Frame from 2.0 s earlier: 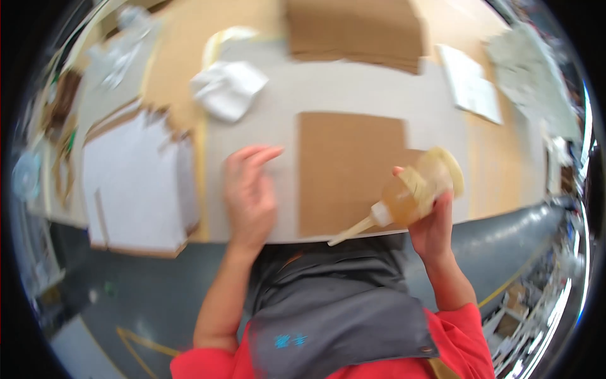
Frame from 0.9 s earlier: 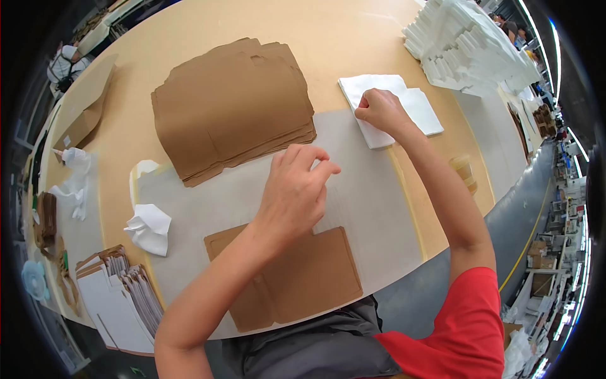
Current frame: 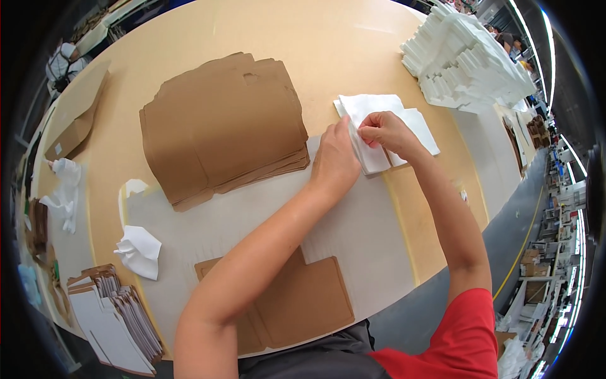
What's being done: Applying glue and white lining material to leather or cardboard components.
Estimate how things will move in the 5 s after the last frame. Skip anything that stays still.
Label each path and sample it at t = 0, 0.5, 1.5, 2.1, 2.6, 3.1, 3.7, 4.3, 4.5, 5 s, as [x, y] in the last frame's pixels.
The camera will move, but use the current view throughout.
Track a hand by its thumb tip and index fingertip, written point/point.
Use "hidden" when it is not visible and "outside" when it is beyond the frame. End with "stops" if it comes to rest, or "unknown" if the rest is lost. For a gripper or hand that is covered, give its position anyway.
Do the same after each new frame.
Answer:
white slotted lining sheet: [390, 118] [393, 130] [448, 131] [545, 174] [523, 213] [283, 261] [269, 322] [274, 319] [273, 311] [275, 298]
left hand: [348, 150]/[355, 124] [355, 144]/[357, 127] [371, 139]/[375, 135] [377, 129]/[394, 115] [465, 258]/[473, 162] [216, 348]/[219, 275] [224, 330]/[225, 313] [218, 324]/[218, 311] [218, 316]/[212, 298] [223, 306]/[217, 289]
right hand: [363, 132]/[366, 136] [354, 112]/[370, 116] [473, 126]/[466, 122] [566, 161]/[559, 150] [516, 182]/[498, 151] [362, 273]/[362, 218] [339, 315]/[334, 304] [350, 310]/[342, 300] [347, 301]/[341, 293] [347, 290]/[342, 286]

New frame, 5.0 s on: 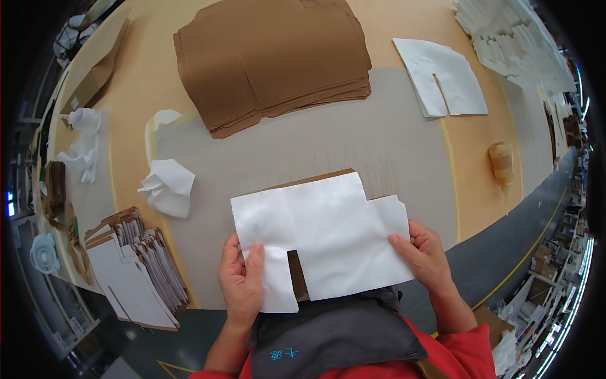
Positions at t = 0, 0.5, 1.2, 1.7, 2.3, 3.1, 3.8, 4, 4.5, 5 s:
left hand: [258, 247]/[252, 228] [260, 244]/[254, 226] [274, 247]/[262, 221] [277, 246]/[264, 220] [278, 248]/[265, 222] [276, 248]/[261, 220] [277, 280]/[262, 253] [278, 279]/[264, 256] [279, 282]/[263, 254] [347, 245]/[368, 218]
right hand: [392, 236]/[385, 231] [391, 233]/[384, 230] [394, 233]/[387, 227] [396, 231]/[388, 224] [397, 232]/[389, 226] [394, 235]/[387, 228] [397, 232]/[390, 224] [397, 232]/[391, 223] [396, 233]/[394, 225] [393, 243]/[403, 222]

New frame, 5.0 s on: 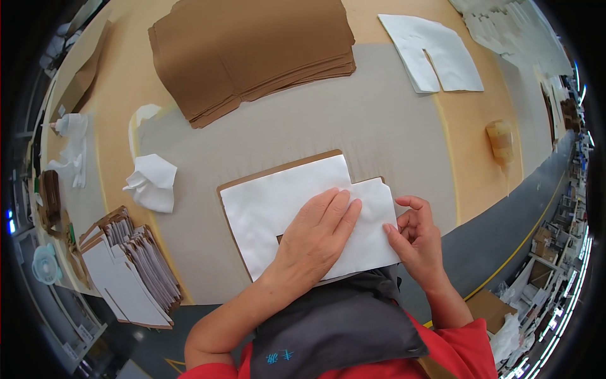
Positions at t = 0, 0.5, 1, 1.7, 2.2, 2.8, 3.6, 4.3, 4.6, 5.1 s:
left hand: [338, 231]/[358, 201] [343, 236]/[365, 204] [355, 263]/[374, 249] [295, 214]/[283, 174] [299, 214]/[272, 171] [285, 270]/[272, 232] [283, 201]/[260, 161] [239, 222]/[208, 189] [224, 228]/[201, 198] [229, 227]/[214, 200]
right hand: [387, 227]/[397, 204] [380, 229]/[393, 208] [409, 235]/[424, 212] [312, 237]/[317, 163] [312, 221]/[316, 154] [318, 297]/[309, 238] [297, 226]/[303, 155] [275, 215]/[263, 163] [262, 189]/[258, 184] [270, 186]/[261, 186]

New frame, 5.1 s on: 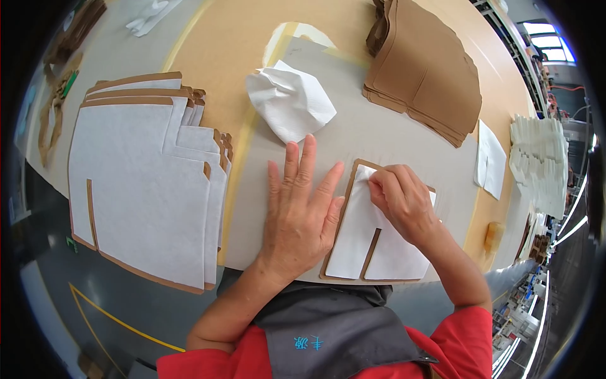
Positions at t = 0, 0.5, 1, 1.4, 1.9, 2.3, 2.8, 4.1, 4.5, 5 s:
brown notched leather panel: [373, 246] [373, 246] [373, 246] [373, 246] [373, 246] [373, 246] [373, 246] [357, 222] [353, 219] [389, 165]
white slotted lining sheet: [381, 226] [381, 221] [385, 218] [392, 219] [400, 324] [469, 311] [476, 229] stops
white slotted lining sheet: hidden hidden [393, 232] [393, 232] [393, 232] [393, 232] [393, 232] [374, 214] [369, 206] [374, 207]
left hand: [334, 199]/[339, 166] [360, 193]/[358, 179] [340, 193]/[354, 182] [370, 204]/[389, 197] [373, 196]/[381, 193] [377, 232]/[404, 220] [325, 306]/[347, 286] [356, 294]/[377, 264] [411, 251]/[430, 225] [372, 277]/[393, 244]
right hand: [378, 184]/[379, 181] [380, 193]/[389, 178] [390, 199]/[391, 193] [396, 221]/[397, 222] [411, 362]/[406, 372] [496, 330]/[514, 317] [489, 192]/[496, 179] [404, 181]/[411, 166] [397, 180]/[404, 170] [403, 189]/[409, 176]

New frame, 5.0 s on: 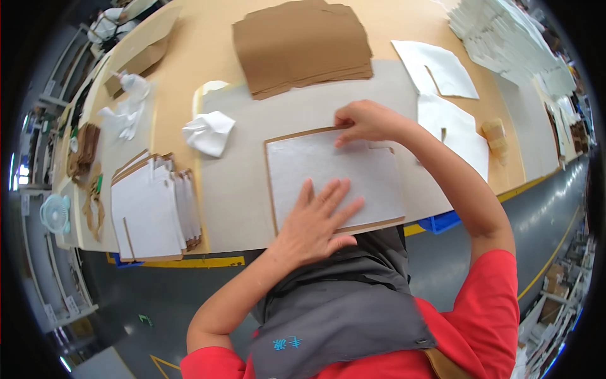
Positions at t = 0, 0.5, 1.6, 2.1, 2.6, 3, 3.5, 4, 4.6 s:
amber glue squeeze bottle: [494, 136] [494, 136] [494, 136] [494, 136] [494, 136] [494, 136] [494, 136] [494, 136] [534, 134]
brown notched leather panel: [308, 134] [225, 240] [126, 226] stops
white slotted lining sheet: [331, 175] [248, 196] [147, 209] stops
brown notched leather panel: [303, 45] [303, 45] [303, 42] [301, 38] [313, 31] [327, 154] [330, 181] stops
left hand: [352, 238]/[356, 197] [210, 242]/[199, 217] [224, 227]/[215, 217] [262, 45]/[269, 55] [284, 59]/[286, 33] [264, 157]/[233, 115] [283, 182]/[280, 167] [390, 196]/[397, 162] [328, 232]/[328, 187]
right hand: [338, 145]/[344, 132] [282, 141]/[289, 126] [283, 90]/[279, 90] [304, 56]/[306, 50] [377, 43]/[396, 15] [395, 139]/[386, 128] [387, 172]/[406, 174] [500, 125]/[520, 118] [552, 130]/[531, 120]

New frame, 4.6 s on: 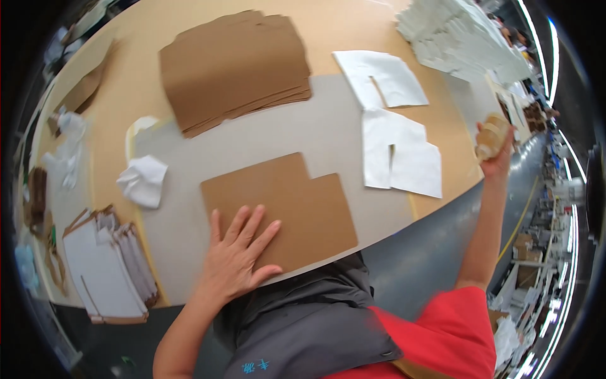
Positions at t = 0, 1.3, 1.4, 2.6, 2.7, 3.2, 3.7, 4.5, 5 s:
amber glue squeeze bottle: [491, 137] [258, 194] [258, 194] [255, 214] [272, 212] [336, 197] [355, 169] [397, 188] [415, 225]
left hand: [282, 268]/[274, 223] [244, 235]/[234, 211] [244, 235]/[235, 212] [241, 237]/[237, 212] [240, 237]/[237, 212] [231, 239]/[232, 216] [226, 239]/[228, 217] [222, 237]/[225, 215] [218, 232]/[220, 206]
right hand: [510, 128]/[487, 119] [283, 252]/[305, 152] [279, 253]/[300, 156] [291, 226]/[297, 197] [297, 236]/[310, 195] [327, 240]/[365, 179] [366, 200]/[394, 149] [403, 214]/[424, 171] [414, 247]/[430, 202]

